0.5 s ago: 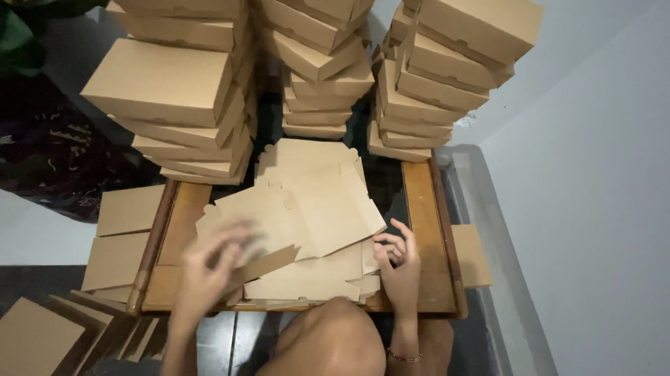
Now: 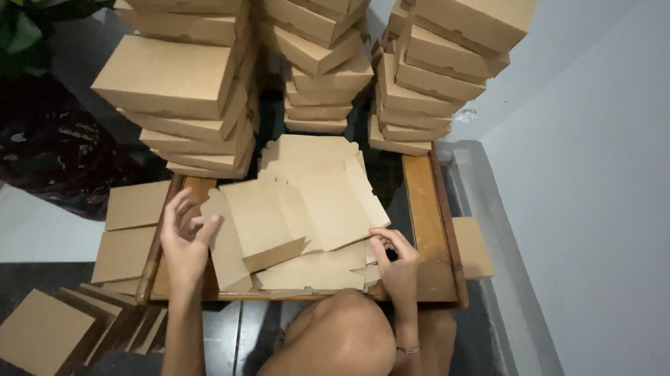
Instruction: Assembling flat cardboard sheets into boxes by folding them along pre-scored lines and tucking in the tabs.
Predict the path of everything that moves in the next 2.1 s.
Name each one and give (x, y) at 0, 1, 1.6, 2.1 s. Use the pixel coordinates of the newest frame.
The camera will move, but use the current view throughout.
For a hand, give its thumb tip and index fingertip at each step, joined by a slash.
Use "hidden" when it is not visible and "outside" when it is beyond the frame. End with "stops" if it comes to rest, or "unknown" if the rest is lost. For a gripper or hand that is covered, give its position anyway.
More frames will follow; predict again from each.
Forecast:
flat brown cardboard box blank: (297, 216) (359, 168) (338, 197) (344, 216)
left hand: (217, 220)/(188, 190) (326, 286)/(296, 286) (230, 211)/(239, 188) (268, 244)/(279, 215)
right hand: (371, 240)/(369, 230) (374, 245)/(386, 220) (408, 192)/(404, 185) (381, 188)/(384, 166)

